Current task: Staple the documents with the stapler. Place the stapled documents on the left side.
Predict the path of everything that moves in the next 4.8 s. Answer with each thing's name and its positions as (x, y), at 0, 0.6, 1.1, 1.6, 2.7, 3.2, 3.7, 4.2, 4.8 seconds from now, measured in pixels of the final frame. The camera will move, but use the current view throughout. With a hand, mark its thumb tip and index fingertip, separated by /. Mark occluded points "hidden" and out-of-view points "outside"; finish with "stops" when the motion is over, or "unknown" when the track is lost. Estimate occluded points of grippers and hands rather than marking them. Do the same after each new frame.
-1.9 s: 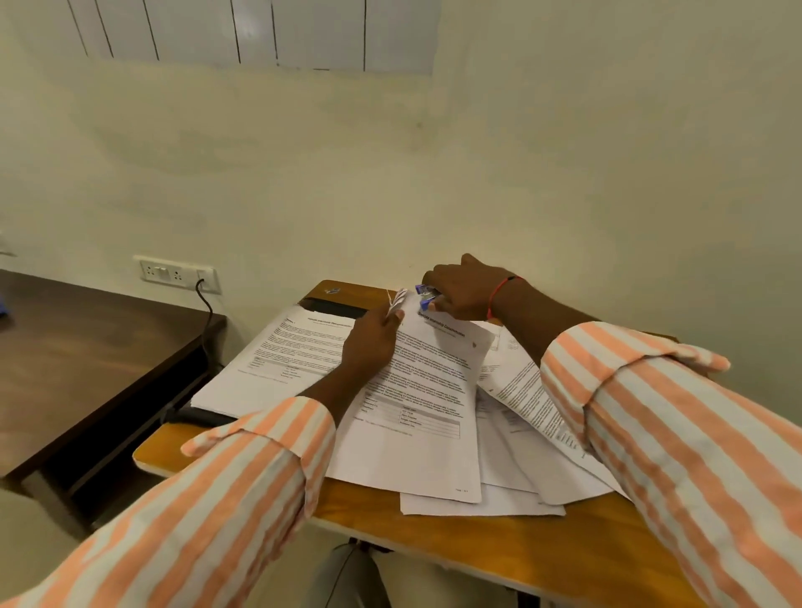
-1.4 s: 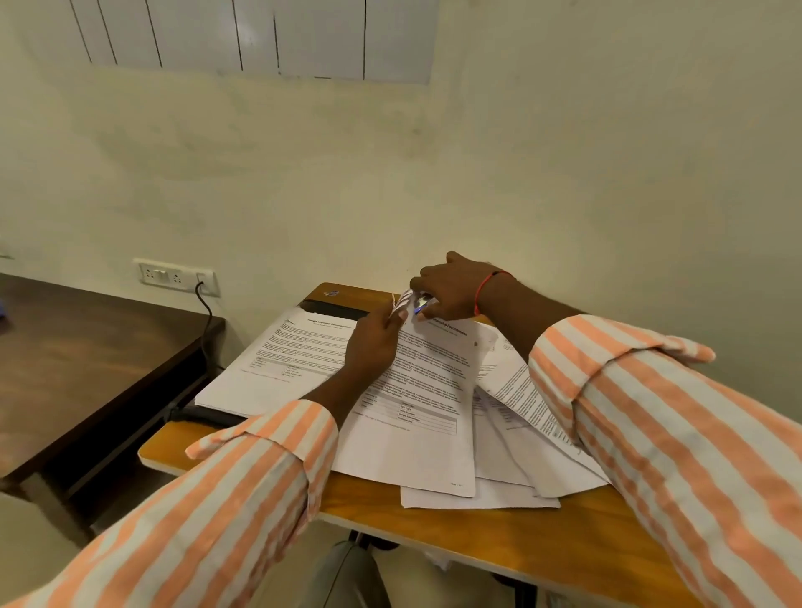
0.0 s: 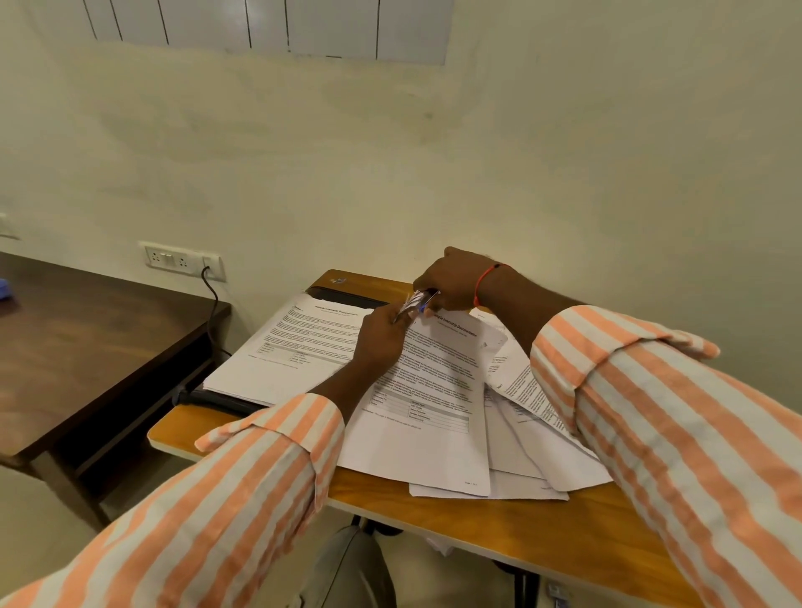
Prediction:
blue and silver stapler: (421, 301) (458, 291) (488, 349) (505, 354) (401, 287) (365, 284) stops
internship document packet: (424, 401) (418, 381) (428, 376) (433, 347) (402, 353) (378, 343) (388, 345) (405, 331) (327, 344)
left hand: (412, 308)/(411, 321) (386, 299)/(390, 307) (379, 299)/(378, 304) (384, 327)/(384, 329) (374, 341)/(368, 333) (365, 345)/(359, 317) (366, 346)/(361, 327) (367, 326)/(368, 322) (299, 327)/(291, 315)
right hand: (421, 306)/(426, 299) (439, 317)/(463, 299) (465, 364)/(476, 367) (486, 365)/(490, 364) (405, 295)/(408, 291) (376, 288)/(376, 280) (385, 283)/(388, 275) (453, 300)/(461, 314) (380, 331)/(385, 335)

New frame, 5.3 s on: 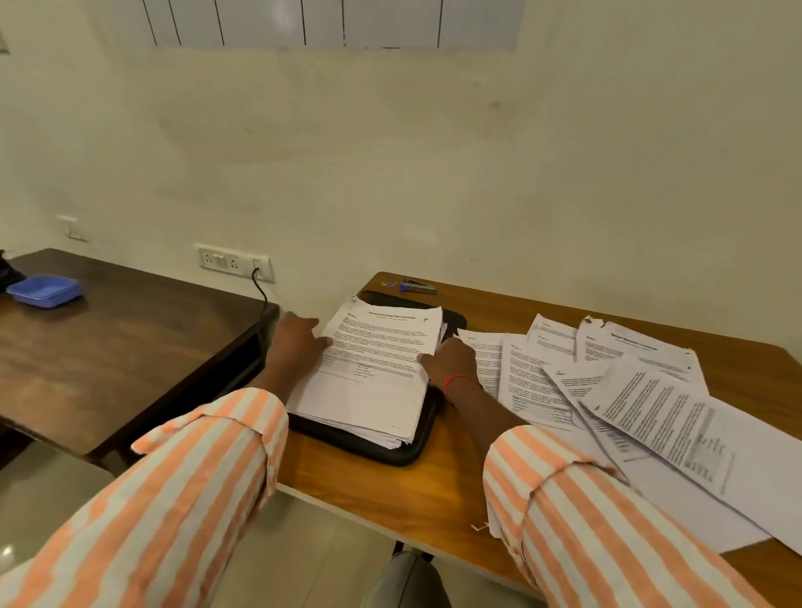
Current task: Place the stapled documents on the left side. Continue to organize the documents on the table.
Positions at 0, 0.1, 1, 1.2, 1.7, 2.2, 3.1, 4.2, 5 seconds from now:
internship document packet: (373, 366) (376, 365) (388, 369) (409, 360) stops
education transcript pages: (645, 351) (645, 351) (645, 351) (645, 351) (645, 351) (645, 351) (645, 351) (667, 371) (583, 406)
printed paper sheet: (708, 445) (708, 445) (708, 445) (708, 445) (683, 434) (648, 450) (593, 472) (642, 489) (704, 533)
left hand: (328, 337)/(316, 331) (324, 330)/(317, 340) (355, 335)/(342, 326) (404, 344)/(390, 322) (568, 396)/(560, 383) (567, 398)/(548, 377) (548, 387)/(530, 365) (547, 397)/(533, 374) (511, 359)/(517, 361)
right hand: (418, 355)/(433, 355) (422, 355)/(436, 352) (450, 353)/(460, 348) (504, 366)/(505, 356) (629, 416)/(646, 410) (613, 431)/(619, 440) (626, 409)/(657, 409) (752, 383)/(755, 380) (623, 392)/(625, 391)

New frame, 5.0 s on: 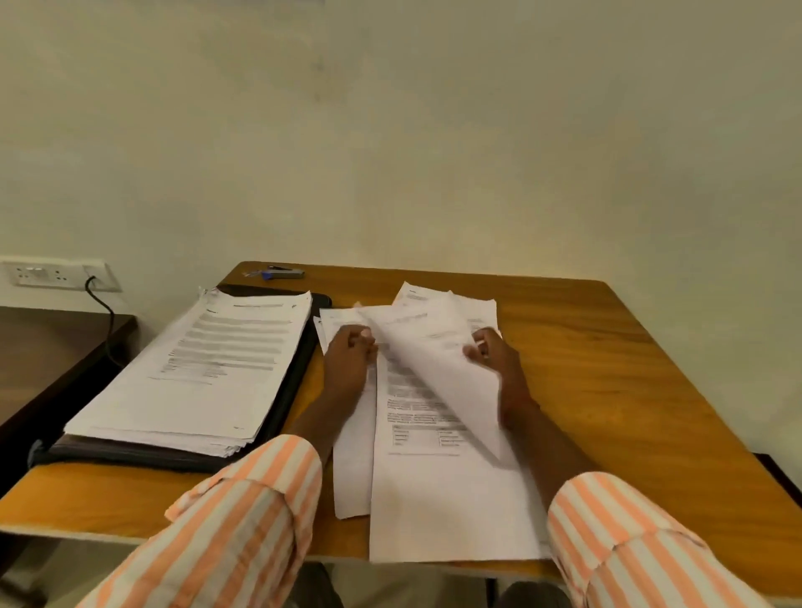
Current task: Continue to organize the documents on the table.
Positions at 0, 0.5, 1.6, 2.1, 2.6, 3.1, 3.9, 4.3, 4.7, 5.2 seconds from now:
education transcript pages: (445, 364) (442, 366) (453, 354) (478, 343) (442, 361) (434, 366) (480, 332) (491, 320) (440, 364) (401, 396)
printed paper sheet: (445, 451) (445, 451) (445, 451) (445, 451) (445, 451) (445, 451) (445, 451) (424, 412) (415, 460) (415, 460)
printed paper sheet: (357, 420) (365, 381) (349, 257) (358, 247) (377, 356) hidden hidden hidden hidden hidden
printed paper sheet: (479, 320) (479, 320) (479, 320) (479, 320) (479, 320) (479, 320) (479, 320) (479, 320) (479, 320) (481, 361)
left hand: (365, 333)/(372, 334) (374, 344)/(360, 331) (277, 236)/(276, 212) (277, 250)/(272, 224) (368, 327)/(360, 314) (383, 339)/(386, 328) (395, 345)/(368, 343) (379, 345)/(373, 351) (366, 315)/(354, 310) (357, 350)/(355, 339)
right hand: (467, 345)/(469, 344) (488, 336)/(484, 337) (501, 331)/(499, 331) (515, 326)/(513, 326) (490, 335)/(487, 336) (479, 333)/(488, 330) (519, 333)/(524, 323) (522, 332)/(526, 321) (481, 338)/(479, 325) (485, 353)/(508, 356)

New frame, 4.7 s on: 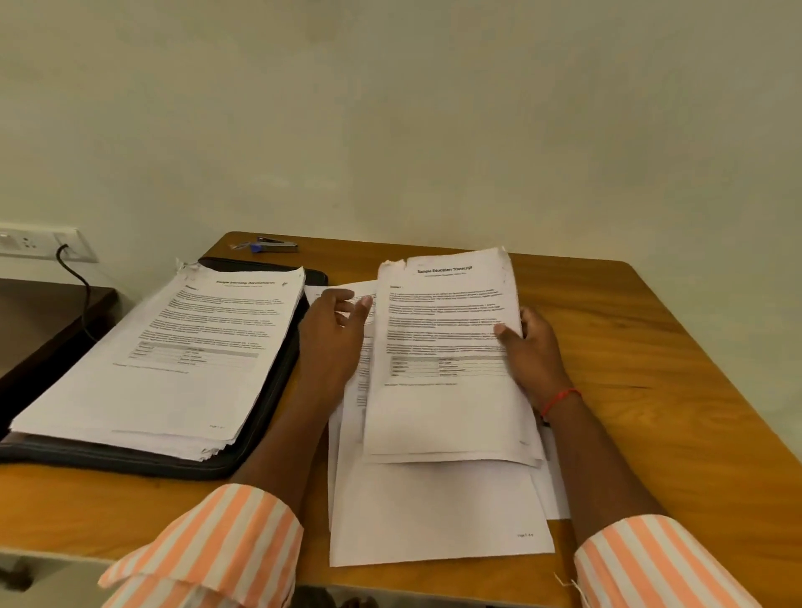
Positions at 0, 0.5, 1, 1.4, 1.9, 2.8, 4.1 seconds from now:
education transcript pages: (449, 353) (405, 387) (402, 388) (404, 391) (407, 392) (407, 395) (382, 356)
printed paper sheet: (550, 483) (496, 352) (512, 339) (513, 322) (491, 331) (513, 292) (482, 296)
left hand: (368, 298)/(353, 292) (356, 337)/(354, 324) (361, 336)/(357, 324) (362, 336)/(359, 324) (364, 335)/(360, 321) (365, 339)/(362, 325) (341, 302)/(333, 291)
right hand: (497, 326)/(495, 312) (500, 343)/(525, 346) (556, 312)/(563, 317) (566, 311)/(573, 318) (504, 318)/(504, 342) (571, 314)/(572, 314) (541, 309)/(538, 305)

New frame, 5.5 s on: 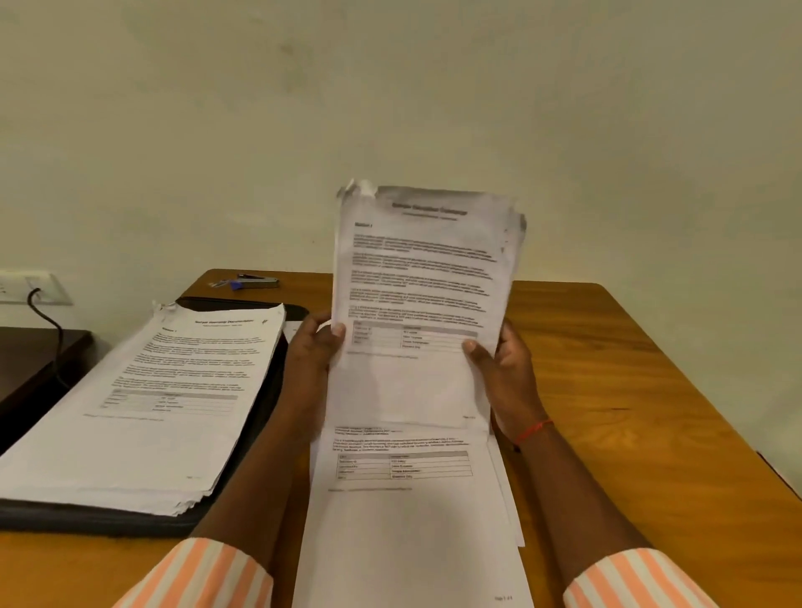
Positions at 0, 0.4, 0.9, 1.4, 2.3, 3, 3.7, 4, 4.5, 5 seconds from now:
education transcript pages: (420, 311) (414, 281) (397, 284) (396, 274) (387, 384) (388, 383) (387, 383) (345, 331) (322, 328) (292, 288)
printed paper sheet: hidden hidden hidden hidden (457, 337) (445, 317) (558, 255) (472, 293) (434, 324) (464, 317)
left hand: (344, 328)/(345, 317) (353, 330)/(338, 306) (356, 348)/(337, 331) (353, 349)/(337, 321) (340, 388)/(350, 357) (342, 383)/(346, 358) (343, 383)/(348, 355) (308, 350)/(304, 322) (296, 343)/(285, 317) (276, 330)/(249, 306)
right hand: (463, 346)/(469, 321) (466, 330)/(483, 301) (441, 357)/(444, 331) (444, 360)/(449, 331) (477, 351)/(491, 355) (486, 342)/(488, 342) (558, 314)/(570, 310) (506, 328)/(509, 314) (484, 335)/(482, 318) (514, 333)/(511, 322)

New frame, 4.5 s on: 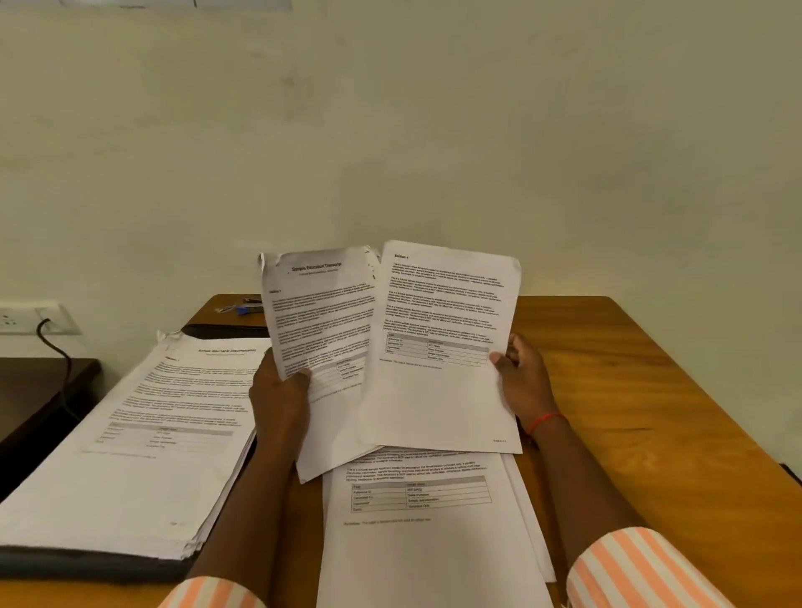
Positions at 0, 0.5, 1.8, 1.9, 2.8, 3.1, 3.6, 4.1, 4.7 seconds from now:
education transcript pages: (328, 353) (298, 314) (390, 315) (395, 314) (335, 323) (362, 343) (412, 403) (413, 412) (410, 388)
printed paper sheet: (426, 516) (426, 516) (426, 516) (426, 516) (428, 500) (440, 471) (445, 531) stops
printed paper sheet: (442, 345) (473, 336) hidden hidden hidden hidden hidden hidden hidden
printed paper sheet: hidden hidden hidden hidden hidden hidden (503, 381) (508, 378) (492, 341)
left hand: (303, 370)/(291, 344) (283, 358)/(255, 334) (331, 343)/(320, 329) (345, 350)/(331, 340) (305, 362)/(290, 345) (322, 373)/(309, 348) (350, 400)/(358, 378) (355, 403)/(357, 378) (353, 391)/(349, 371)
right hand: (494, 355)/(491, 338) (525, 352)/(520, 340) (430, 362)/(435, 338) (430, 371)/(434, 348) (457, 414)/(485, 394) (489, 358)/(496, 374) (550, 346)/(550, 346) (557, 342)/(556, 338) (455, 383)/(456, 353)

